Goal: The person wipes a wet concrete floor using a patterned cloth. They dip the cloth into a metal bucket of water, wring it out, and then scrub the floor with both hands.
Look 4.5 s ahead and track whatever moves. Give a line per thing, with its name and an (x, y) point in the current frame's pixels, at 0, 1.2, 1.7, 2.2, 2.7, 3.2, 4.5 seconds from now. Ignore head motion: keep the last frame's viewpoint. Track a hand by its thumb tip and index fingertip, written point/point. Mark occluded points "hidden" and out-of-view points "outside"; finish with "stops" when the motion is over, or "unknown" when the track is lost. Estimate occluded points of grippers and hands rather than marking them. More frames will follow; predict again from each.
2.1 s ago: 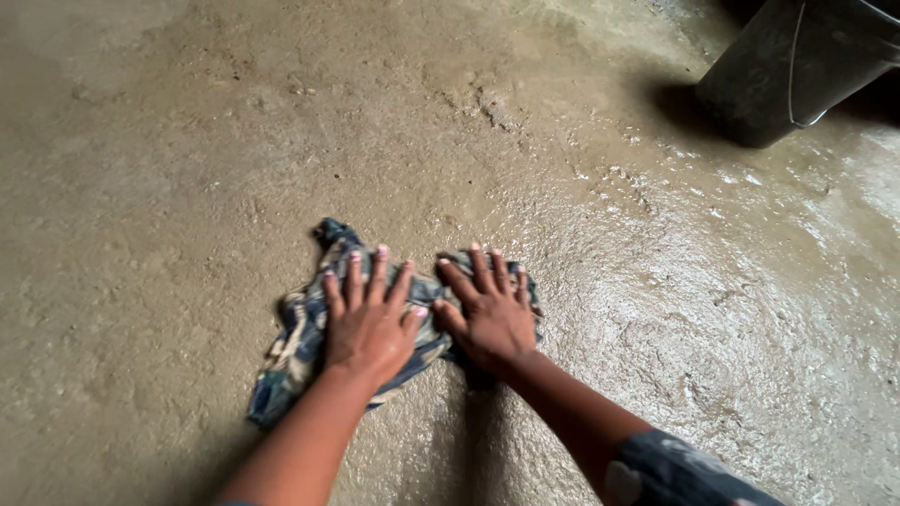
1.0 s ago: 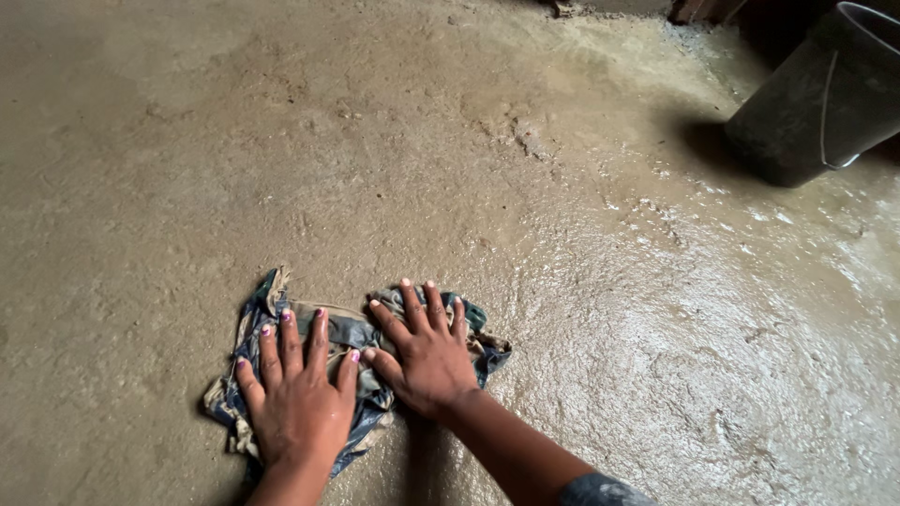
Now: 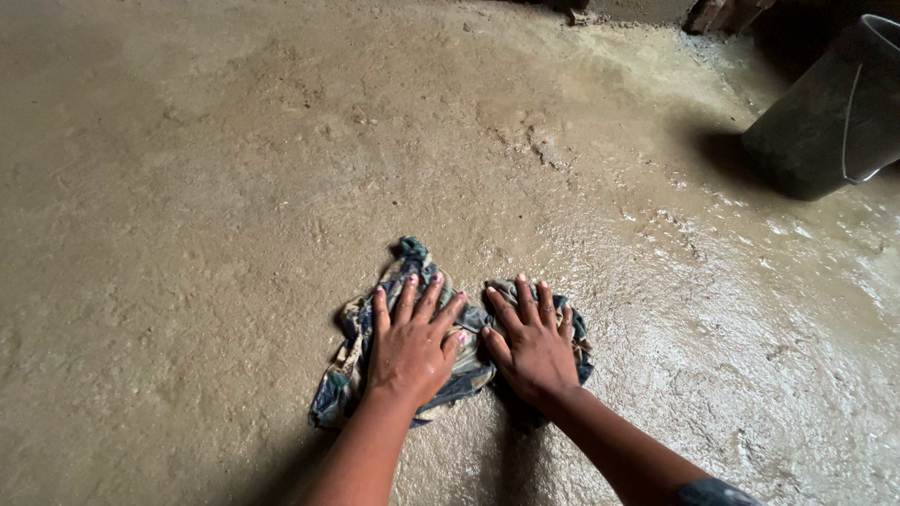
blue and beige patterned cloth: (464, 344) (396, 363) (478, 343) (410, 356) (356, 382) (434, 348) (323, 378)
left hand: (458, 332)/(461, 292) (387, 339)/(366, 291) (471, 335)/(474, 295) (402, 340)/(386, 292) (349, 373)/(309, 327) (429, 339)/(406, 293) (309, 364)/(268, 322)
right hand: (484, 331)/(494, 287) (407, 338)/(407, 292) (501, 330)/(511, 289) (428, 339)/(441, 295) (367, 367)/(362, 316) (454, 336)/(454, 291) (333, 368)/(327, 317)

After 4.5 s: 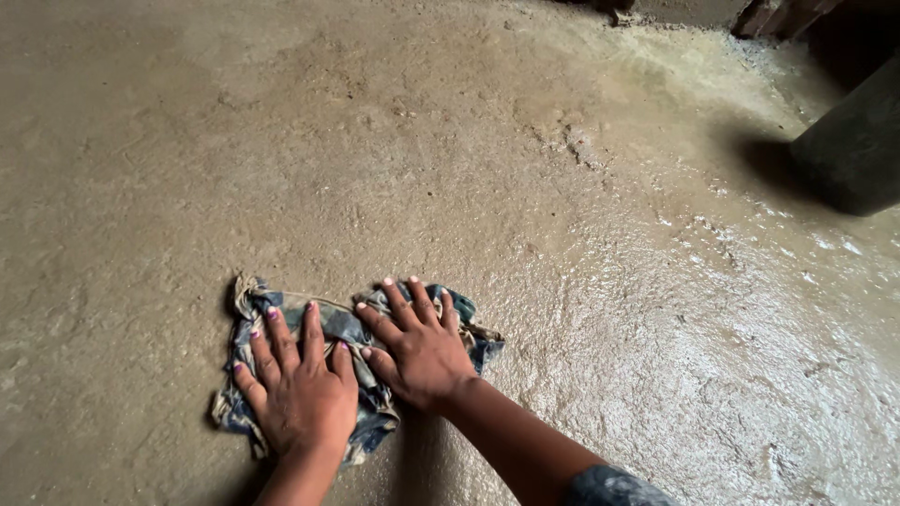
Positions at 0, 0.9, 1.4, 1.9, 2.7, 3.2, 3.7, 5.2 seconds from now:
blue and beige patterned cloth: (354, 363) (476, 327) (414, 339) (367, 354) (475, 314) (442, 318) (428, 314) (420, 330)
left hand: (342, 348)/(307, 304) (464, 313)/(461, 270) (405, 319)/(387, 273) (359, 336)/(325, 290) (466, 304)/(460, 264) (439, 312)/(427, 267) (425, 312)/(412, 270) (428, 346)/(411, 286)
right hand: (365, 353)/(362, 304) (503, 312)/(518, 273) (431, 327)/(445, 285) (384, 338)/(376, 293) (499, 309)/(513, 271) (462, 322)/(477, 277) (453, 335)/(463, 286) (439, 325)/(445, 280)

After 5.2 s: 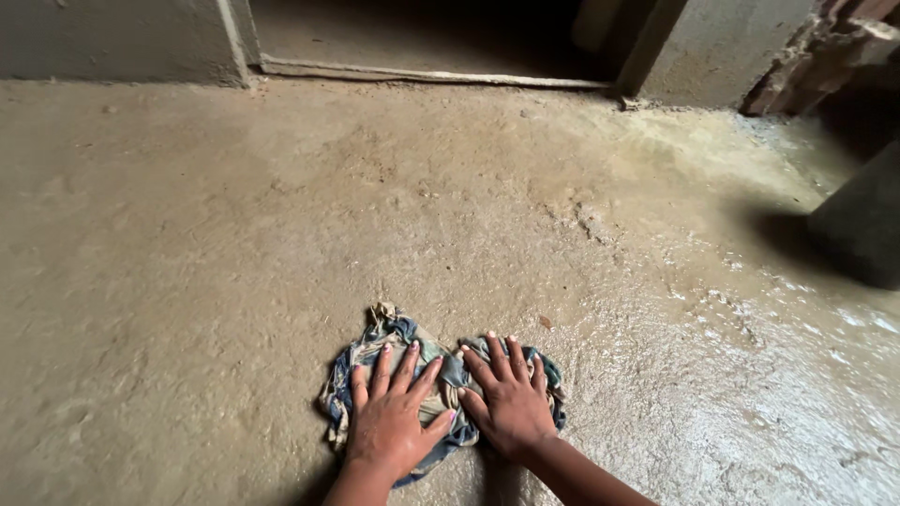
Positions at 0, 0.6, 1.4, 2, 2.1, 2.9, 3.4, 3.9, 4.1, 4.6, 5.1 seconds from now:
blue and beige patterned cloth: (444, 396) (390, 407) (496, 389) (425, 404) (405, 415) (503, 394) (467, 396) (395, 420) (409, 409) (514, 395) (450, 398)
left hand: (452, 413)/(437, 353) (401, 422)/(378, 371) (501, 396)/(497, 351) (419, 406)/(419, 356) (396, 414)/(392, 362) (502, 388)/(496, 346) (469, 397)/(462, 355) (392, 422)/(379, 371) (416, 404)/(394, 359) (510, 408)/(512, 366) (428, 398)/(427, 358)
right hand: (462, 392)/(469, 347) (407, 400)/(413, 357) (521, 380)/(534, 342) (439, 401)/(454, 358) (419, 417)/(431, 371) (521, 383)/(528, 339) (480, 391)/(490, 350) (409, 423)/(416, 376) (432, 407)/(437, 361) (528, 384)/(539, 342) (466, 386)/(473, 342)

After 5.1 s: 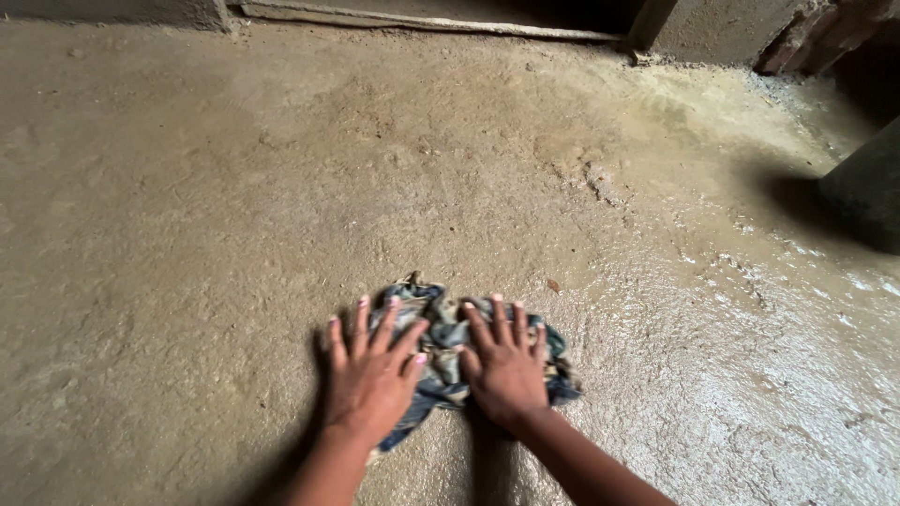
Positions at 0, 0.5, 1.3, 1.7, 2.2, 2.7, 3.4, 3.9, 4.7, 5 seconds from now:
blue and beige patterned cloth: (444, 360) (390, 366) (505, 354) (452, 359) (393, 379) (483, 356) (454, 353) (377, 372) (495, 352) (480, 353)
left hand: (422, 360)/(421, 320) (377, 367)/(368, 321) (508, 353)/(498, 314) (445, 361)/(434, 317) (387, 368)/(358, 322) (490, 351)/(473, 313) (444, 339)/(430, 299) (354, 367)/(325, 327) (495, 348)/(487, 312) (477, 354)/(468, 315)
right hand: (461, 348)/(468, 304) (397, 366)/(393, 322) (522, 346)/(528, 305) (464, 355)/(472, 311) (411, 377)/(410, 330) (503, 340)/(501, 302) (471, 335)/(478, 295) (394, 372)/(393, 327) (520, 344)/(526, 302) (496, 349)/(501, 306)

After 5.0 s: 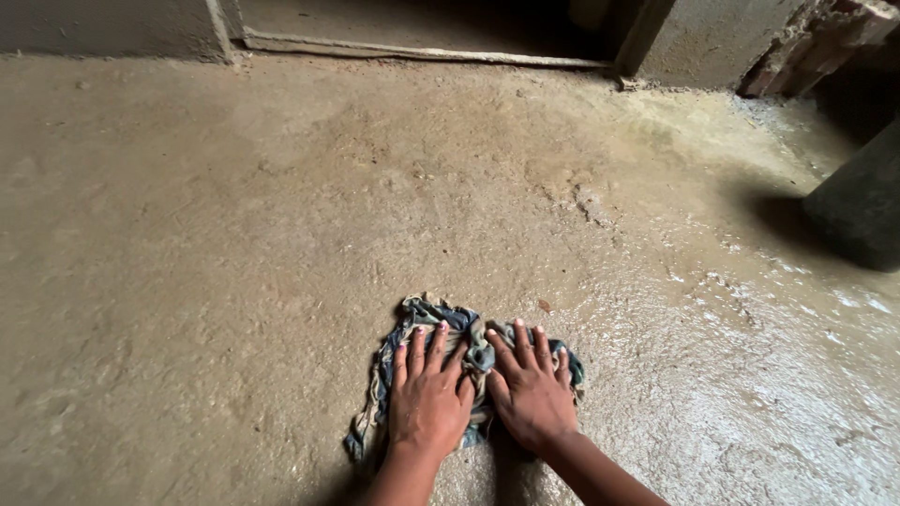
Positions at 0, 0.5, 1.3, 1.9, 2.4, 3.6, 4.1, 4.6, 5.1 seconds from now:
blue and beige patterned cloth: (472, 377) (383, 394) (452, 394) (425, 404) (412, 414) (418, 426) (444, 406) (477, 370) (357, 376)
left hand: (469, 378)/(460, 339) (379, 407)/(364, 357) (457, 389)/(442, 349) (424, 416)/(409, 378) (409, 428)/(391, 380) (410, 434)/(396, 384) (448, 400)/(428, 359) (479, 354)/(464, 317) (340, 364)/(321, 321)
right hand: (489, 373)/(493, 330) (396, 397)/(400, 347) (482, 386)/(487, 343) (445, 409)/(452, 361) (430, 416)/(438, 367) (432, 419)/(440, 364) (467, 397)/(469, 354) (495, 351)/(501, 312) (374, 352)/(378, 309)

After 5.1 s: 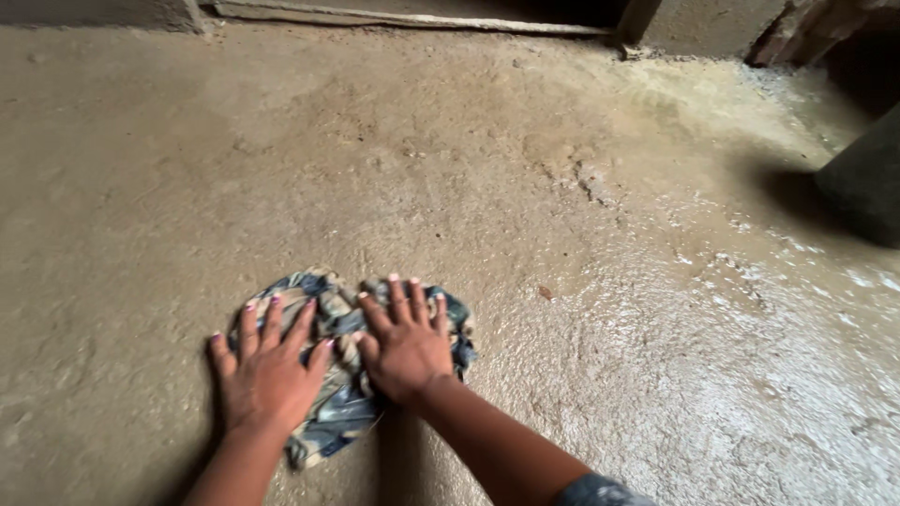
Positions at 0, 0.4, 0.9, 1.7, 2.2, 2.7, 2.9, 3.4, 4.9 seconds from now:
blue and beige patterned cloth: (343, 358) (281, 387) (333, 357) (417, 347) (423, 342) (371, 361) (377, 361) (448, 344) (402, 356)
left hand: (326, 346)/(306, 302) (258, 372)/(224, 327) (328, 346)/(300, 310) (440, 330)/(433, 286) (432, 330)/(428, 288) (359, 355)/(343, 310) (378, 345)/(357, 305) (471, 335)/(466, 297) (429, 337)/(402, 296)
right hand: (359, 333)/(364, 290) (297, 375)/(291, 328) (350, 343)/(343, 297) (458, 332)/(462, 288) (452, 330)/(457, 289) (382, 348)/(384, 302) (398, 340)/(397, 297) (487, 328)/(495, 287) (446, 330)/(453, 290)

